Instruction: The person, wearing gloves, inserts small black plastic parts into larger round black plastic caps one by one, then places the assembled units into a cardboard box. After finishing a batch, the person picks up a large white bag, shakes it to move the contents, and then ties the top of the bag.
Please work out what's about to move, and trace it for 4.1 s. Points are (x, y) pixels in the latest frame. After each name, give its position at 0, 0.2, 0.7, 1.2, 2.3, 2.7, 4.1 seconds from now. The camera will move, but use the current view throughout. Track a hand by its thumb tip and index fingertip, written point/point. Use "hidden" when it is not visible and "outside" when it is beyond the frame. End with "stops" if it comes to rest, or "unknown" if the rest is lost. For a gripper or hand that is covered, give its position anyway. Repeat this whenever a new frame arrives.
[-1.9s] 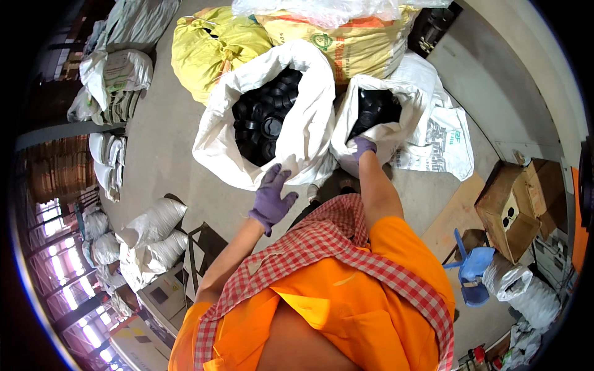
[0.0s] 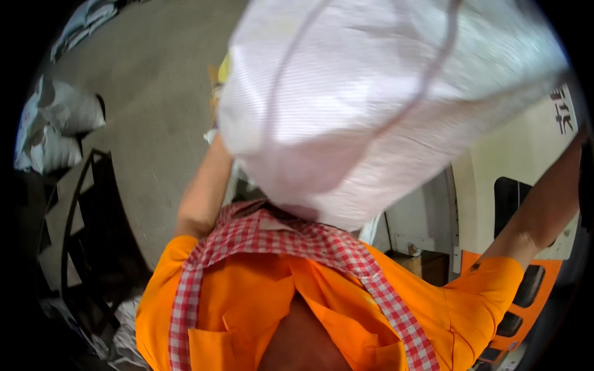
smaller white woven sack with printed text: (357, 107) (285, 69) (257, 67) (254, 78) (255, 60) (267, 51) (417, 68)
large white woven sack of black caps: (355, 123) (355, 123) (355, 123) (355, 123) (355, 123) (350, 109) (367, 120)
left hand: (229, 86)/(250, 84) (152, 58)/(171, 49) (107, 9)/outside outside outside outside (454, 49)/(474, 56)

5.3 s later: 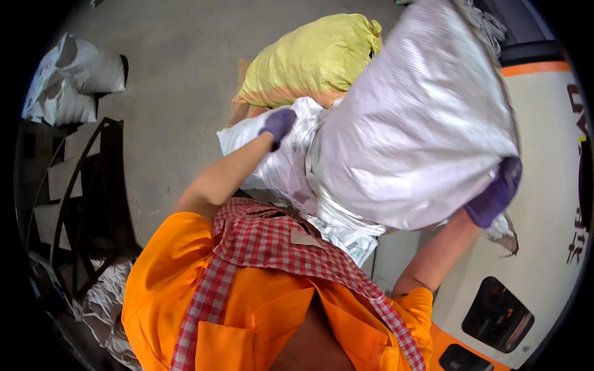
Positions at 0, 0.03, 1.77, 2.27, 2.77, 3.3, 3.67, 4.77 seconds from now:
smaller white woven sack with printed text: (418, 134) (420, 134) hidden (451, 150) (416, 132) (416, 123) (364, 83) (431, 149)
large white woven sack of black caps: (278, 153) (277, 156) (291, 146) (302, 153) (284, 167) stops
left hand: (295, 114)/(289, 116) (302, 126)/(295, 128) (355, 11)/(364, 9) (375, 21)/(366, 25) outside outside outside (409, 24)/(403, 22)
right hand: (510, 157)/(503, 146) (520, 168)/(514, 151) unknown

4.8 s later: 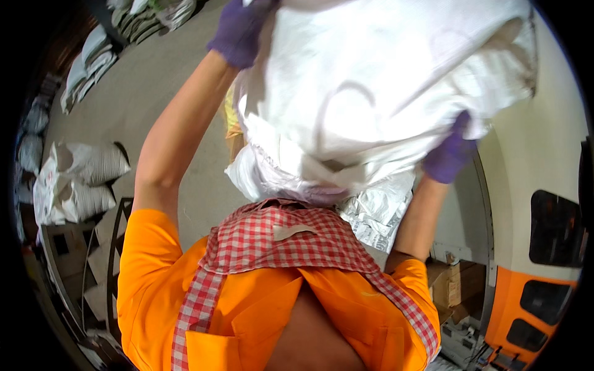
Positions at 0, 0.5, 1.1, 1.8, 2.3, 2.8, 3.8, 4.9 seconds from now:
smaller white woven sack with printed text: (381, 79) (402, 79) (379, 87) (392, 45) (402, 46) (402, 46) (385, 68) (388, 71)
large white woven sack of black caps: (278, 176) (278, 176) (278, 176) (278, 176) (292, 173) (288, 157) (276, 163) (276, 163)
left hand: outside outside outside outside (263, 75)/(265, 82) (234, 8)/(240, 11) outside outside
right hand: (461, 108)/(465, 105) (527, 132)/(517, 114) (506, 115)/(502, 117) (504, 96)/(508, 93) (404, 148)/(403, 142) (421, 142)/(428, 132) (525, 117)/(523, 104) (541, 106)/(545, 96)

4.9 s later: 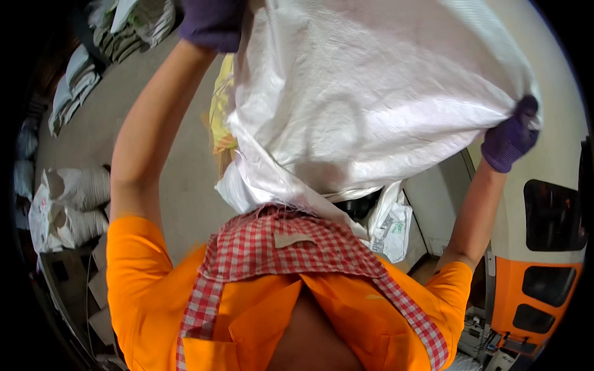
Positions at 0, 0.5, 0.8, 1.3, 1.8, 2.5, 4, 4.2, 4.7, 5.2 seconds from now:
smaller white woven sack with printed text: (367, 88) (329, 84) (293, 63) (247, 42) (219, 54) (172, 192) (164, 124) (181, 144) (156, 185) (187, 210)
large white woven sack of black caps: (274, 190) (274, 190) (307, 194) (338, 173) (339, 164) (323, 140) (318, 142) (315, 141) (314, 160) (314, 160)
right hand: (532, 105)/(536, 93) (463, 131)/(462, 117) (388, 168)/(404, 151) (371, 170)/(400, 166) (364, 184)/(396, 176) (429, 141)/(426, 130) (437, 141)/(437, 131) (433, 153)/(432, 143) (313, 224)/(315, 224) (225, 251)/(225, 239)

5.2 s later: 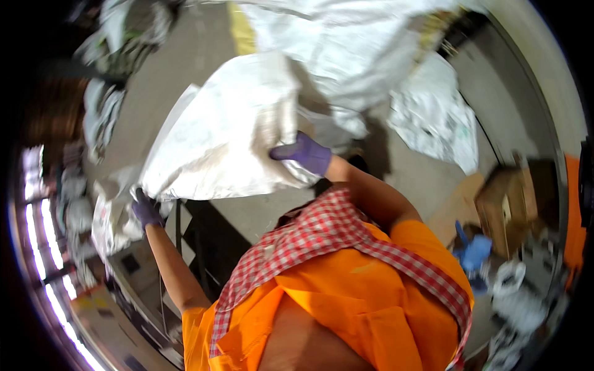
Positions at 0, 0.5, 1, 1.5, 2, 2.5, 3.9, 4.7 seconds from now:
smaller white woven sack with printed text: (232, 134) (324, 163) (394, 232) (462, 268) (470, 271) (476, 269) (478, 241) (466, 258)
left hand: (149, 192)/(133, 194) (292, 188)/(295, 169) (417, 251)/(426, 246) (476, 249)/(483, 237) (454, 249)/(454, 208) (462, 229)/(457, 209) (463, 268)/(465, 263) (473, 224)/(503, 204)
right hand: (274, 159)/(274, 150) (298, 235)/(297, 213) (425, 247)/(455, 231) (479, 275)/(486, 265) (486, 292)/(498, 291) (456, 294)/(475, 276) (466, 269)/(464, 261) (462, 286)/(476, 285)

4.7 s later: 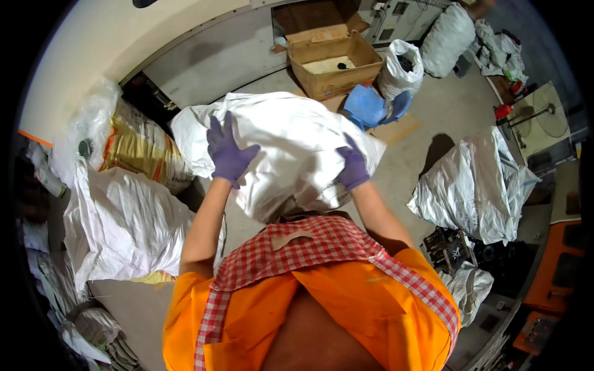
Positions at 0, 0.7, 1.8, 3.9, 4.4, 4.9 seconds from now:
smaller white woven sack with printed text: (292, 153) (292, 155) (294, 137) (285, 62) (309, 56) hidden
left hand: (247, 151)/(221, 119) (218, 156)/(225, 143) (279, 166)/(247, 144) (291, 103)/(292, 101) (357, 129)/(355, 130) (388, 121)/(384, 121)
right hand: (333, 153)/(338, 131) (355, 174)/(357, 158) (310, 137)/(295, 143) (342, 169)/(342, 175) (385, 193)/(384, 197) (415, 190)/(411, 193)

